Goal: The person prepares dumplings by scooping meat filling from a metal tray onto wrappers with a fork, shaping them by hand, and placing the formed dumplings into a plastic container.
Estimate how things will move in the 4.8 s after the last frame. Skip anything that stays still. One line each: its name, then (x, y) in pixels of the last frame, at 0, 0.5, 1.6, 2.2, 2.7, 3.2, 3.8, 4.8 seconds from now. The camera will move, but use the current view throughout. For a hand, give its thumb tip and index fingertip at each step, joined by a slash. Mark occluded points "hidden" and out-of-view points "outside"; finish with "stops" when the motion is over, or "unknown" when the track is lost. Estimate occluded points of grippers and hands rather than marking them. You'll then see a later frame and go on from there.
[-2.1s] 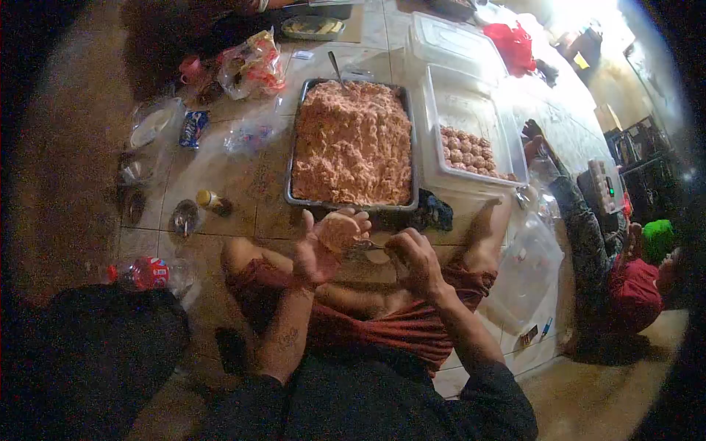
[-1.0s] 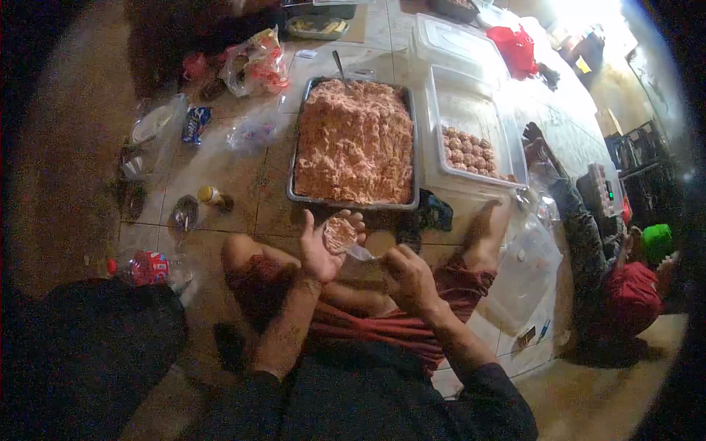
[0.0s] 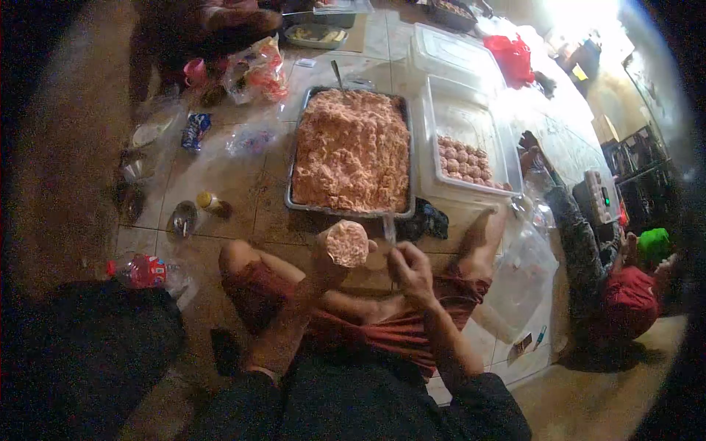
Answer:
metal fork: (390, 238) (387, 243) (414, 238) (415, 204) (452, 250) (376, 258) (377, 258) hidden
meat dumpling in round wrapper: (346, 244) (331, 236) (313, 251) (323, 248) (343, 244) (355, 251) (335, 237) (344, 252)
left hand: (364, 251)/(362, 239) (359, 246)/(347, 236) (340, 255)/(328, 252) (351, 258)/(338, 247) (372, 258)/(357, 246) (379, 262)/(360, 247) (359, 244)/(346, 229) (371, 265)/(359, 246)
right hand: (392, 250)/(389, 252) (387, 258)/(386, 258) (419, 252)/(418, 234) (429, 222)/(428, 212) (450, 249)/(451, 243) (392, 271)/(383, 258) (379, 277)/(372, 273) (364, 285)/(358, 270)

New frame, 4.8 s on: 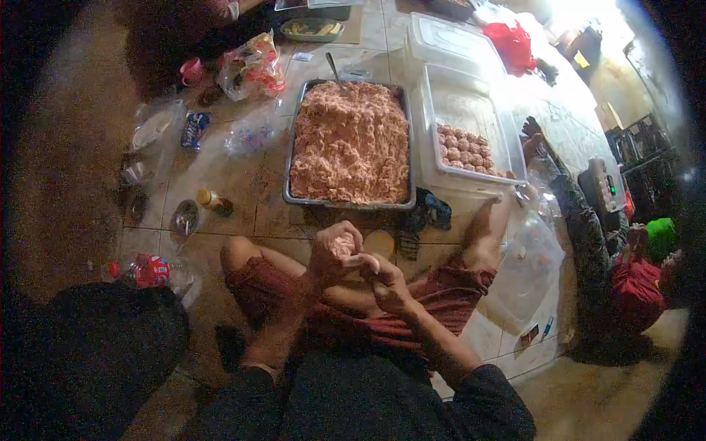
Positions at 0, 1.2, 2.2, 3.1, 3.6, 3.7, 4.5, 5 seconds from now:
metal fork: hidden (374, 250) (373, 242) (376, 237) (375, 242) (364, 250) stops
meat dumpling in round wrapper: (343, 245) (341, 242) (328, 227) (338, 238) (339, 239) stops
left hand: (370, 258)/(358, 238) (360, 253)/(347, 237) (353, 271)/(333, 195) (359, 247)/(349, 235) (360, 247)/(351, 239) (360, 249)/(353, 237) (357, 255)/(346, 250) (360, 253)/(349, 241)
right hand: (365, 278)/(359, 262) (398, 262)/(393, 252) (396, 254)/(397, 247) (398, 255)/(397, 245) (390, 263)/(390, 257) stops

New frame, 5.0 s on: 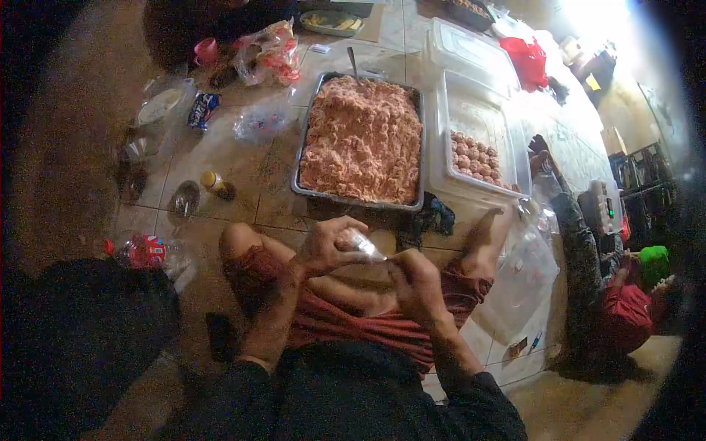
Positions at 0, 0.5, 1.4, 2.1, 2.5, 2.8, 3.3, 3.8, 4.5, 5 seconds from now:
metal fork: (372, 252) (362, 257) (384, 243) (370, 250) (401, 194) (406, 202) (415, 215) (415, 215) (395, 205) (321, 152)
meat dumpling in round wrapper: (346, 239) (348, 247) (330, 246) (341, 242) (358, 224) (393, 207) hidden hidden (367, 261) (366, 258)
left hand: (366, 250)/(356, 237) (366, 260)/(357, 244) (358, 259)/(347, 245) (364, 264)/(353, 239) (321, 224)/(360, 226) (358, 221)/(385, 198) (319, 230)/(320, 228) (362, 243)/(358, 220) (374, 264)/(369, 259) (378, 270)/(364, 252)
right hand: (394, 266)/(395, 261) (388, 271)/(388, 266) (395, 265)/(398, 260) (394, 260)/(395, 255) (406, 204)/(406, 196) (390, 221)/(397, 192) (520, 162)/(523, 156) (422, 184)/(419, 162) (413, 198)/(410, 191) (340, 156)/(340, 151)

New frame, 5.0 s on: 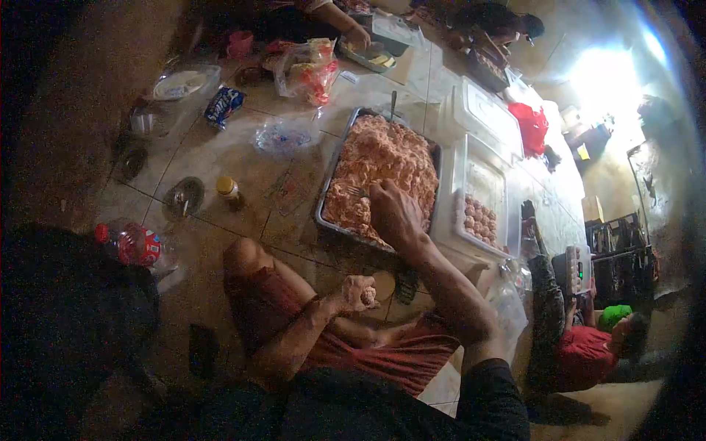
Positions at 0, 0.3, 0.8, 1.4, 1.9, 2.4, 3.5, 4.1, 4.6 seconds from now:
metal fork: (362, 193) (354, 193) (368, 203) (403, 220) (393, 211) (393, 283) (398, 278) (381, 287) (383, 287)
meat dumpling in round wrapper: (367, 295) (370, 293) (367, 292) (366, 292) (362, 290) (368, 283) (370, 283) (367, 277) (367, 271)
left hand: (377, 308)/(366, 290) (380, 306)/(369, 288) (380, 306)/(366, 285) (377, 305)/(365, 289) (370, 301)/(361, 284) (395, 293)/(381, 282) (396, 297)/(385, 283) (389, 285)/(379, 274) (385, 285)/(376, 272)
right hand: (378, 201)/(378, 196) (365, 203)/(365, 196) (374, 218)/(375, 215) (419, 232)/(424, 222) (407, 221)/(409, 214) (418, 293)/(421, 287) (419, 298)/(424, 296) (402, 302)/(407, 300) (406, 300)/(409, 299)

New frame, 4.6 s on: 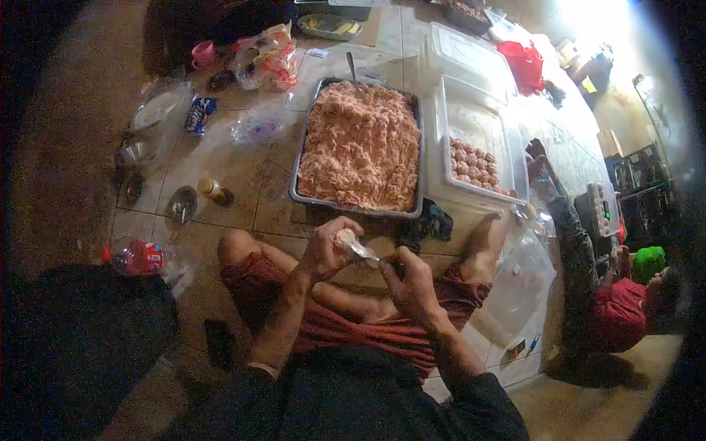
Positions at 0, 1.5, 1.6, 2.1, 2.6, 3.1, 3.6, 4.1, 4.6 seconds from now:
metal fork: (366, 254) (405, 202) (407, 204) (418, 217) (418, 217) (418, 217) (406, 198) (363, 123) (396, 140)
meat dumpling in round wrapper: (345, 239) (363, 226) (371, 225) (517, 175) (501, 182) stops
left hand: (365, 250)/(354, 238) (340, 235)/(366, 216) (344, 230)/(371, 216) (328, 243)/(336, 239) (319, 240)/(313, 250) (323, 248)/(319, 243) (380, 263)/(384, 251) (384, 256)/(388, 251) (388, 254)/(389, 242)
right hand: (386, 264)/(390, 262) (409, 207)/(412, 197) (400, 219)/(402, 200) (518, 172)/(520, 169) (502, 172)/(502, 179) (515, 167)/(517, 164) (404, 202)/(405, 198) (373, 136)/(366, 134) (407, 155)/(402, 151)

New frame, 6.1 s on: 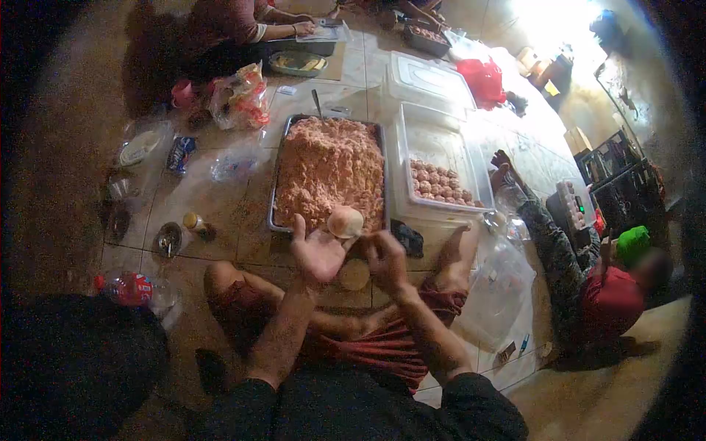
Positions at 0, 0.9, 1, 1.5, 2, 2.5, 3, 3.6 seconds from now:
metal fork: (360, 235) (347, 258) (350, 256) (350, 256) (345, 264) (348, 258) (351, 267) (363, 241)
meat dumpling in round wrapper: (344, 224) (327, 253) (324, 258) (320, 258) (324, 256) (323, 263) (318, 261) (340, 272)
left hand: (295, 213)/(342, 206) (292, 225)/(337, 233) (294, 228)/(337, 238) (288, 228)/(328, 233) (287, 226)/(331, 230) (287, 237)/(331, 238) (293, 238)/(333, 241) (332, 259)/(346, 245)
right hand: (372, 241)/(369, 234) (371, 272)/(361, 260) (370, 269)/(361, 258) (368, 273)/(364, 259) (365, 274)/(362, 263) (368, 275)/(363, 262) (367, 277)/(363, 269) (352, 267)/(350, 263)

